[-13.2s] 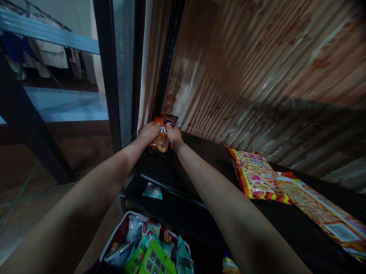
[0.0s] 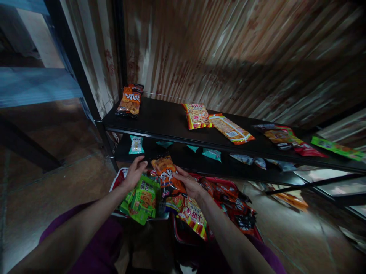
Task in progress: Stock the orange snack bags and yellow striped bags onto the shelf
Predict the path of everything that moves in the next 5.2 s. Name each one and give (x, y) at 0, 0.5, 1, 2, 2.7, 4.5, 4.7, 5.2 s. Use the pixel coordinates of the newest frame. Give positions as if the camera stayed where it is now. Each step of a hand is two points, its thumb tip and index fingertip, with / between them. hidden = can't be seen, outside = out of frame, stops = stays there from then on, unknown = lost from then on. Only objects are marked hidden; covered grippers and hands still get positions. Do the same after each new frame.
orange snack bag with black top: (167, 175) (168, 180) (170, 172) (163, 162) (164, 165) (159, 171) (158, 175) (155, 181)
left hand: (147, 162)/(147, 157) (160, 172)/(158, 170) (161, 177)/(158, 177) (161, 177)/(158, 177) (161, 179)/(159, 181) (152, 160)/(150, 162) (149, 156)/(147, 160) (142, 150)/(143, 155)
right hand: (173, 175)/(170, 166) (171, 175)/(165, 164) (182, 167)/(187, 164) (166, 178)/(169, 177) (167, 178)/(170, 177) (159, 189)/(163, 189) (158, 193)/(163, 191) (157, 198)/(161, 196)

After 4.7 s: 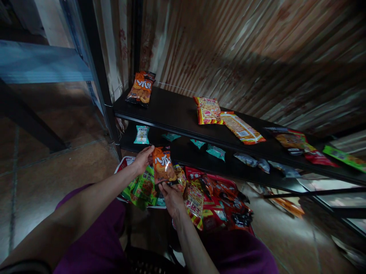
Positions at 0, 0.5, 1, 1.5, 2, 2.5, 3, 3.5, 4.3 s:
left hand: (156, 146)/(154, 150) (150, 140)/(150, 144) (157, 152)/(155, 153) (155, 147)/(151, 149) (155, 145)/(150, 147) stops
right hand: (163, 183)/(167, 181) (161, 188)/(164, 186) (164, 186)/(167, 191) (164, 183)/(164, 185) (174, 179)/(173, 183) (172, 181)/(169, 185) (173, 180)/(170, 186) (173, 180)/(173, 182) (170, 183)/(168, 178)

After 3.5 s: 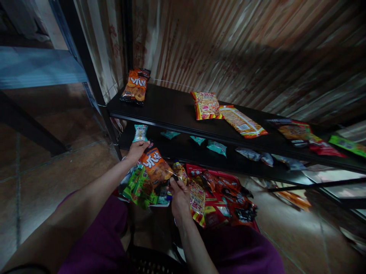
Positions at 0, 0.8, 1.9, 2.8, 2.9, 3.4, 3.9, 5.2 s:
orange snack bag with black top: (157, 166) (161, 162) (160, 161) (164, 169) (164, 169) (162, 173) stops
left hand: (153, 142)/(149, 148) (151, 142)/(148, 148) (152, 146)/(148, 146) (152, 152)/(151, 150) (151, 154)/(152, 151) (156, 152)/(153, 154) (151, 149)/(148, 148) (151, 149)/(149, 150)
right hand: (171, 178)/(172, 180) (168, 181)/(166, 177) (175, 182)/(178, 177) (168, 182)/(171, 182) (168, 184)/(172, 182) (167, 187)/(168, 183) (164, 186)/(167, 180) (176, 179)/(180, 178)

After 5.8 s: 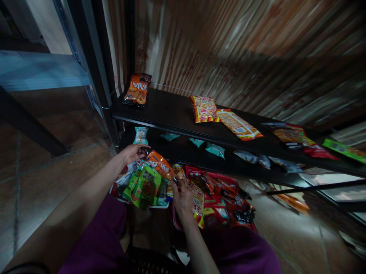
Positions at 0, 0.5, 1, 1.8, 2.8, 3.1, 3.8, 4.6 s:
orange snack bag with black top: (160, 164) (161, 169) (162, 166) (153, 151) (136, 86) (135, 93) (136, 96) (137, 99)
left hand: (147, 150)/(148, 148) (153, 149)/(149, 153) (148, 138)/(149, 142) (148, 139)/(149, 137) (128, 92)/(124, 77) (127, 98)/(125, 84) (136, 96)/(125, 84) (138, 88)/(133, 86)
right hand: (171, 183)/(172, 178) (170, 184)/(170, 185) (166, 184)/(166, 186) (166, 169)/(172, 162) (140, 99)/(147, 89) (138, 106)/(143, 96) (140, 101)/(148, 96) (144, 89)/(147, 90)

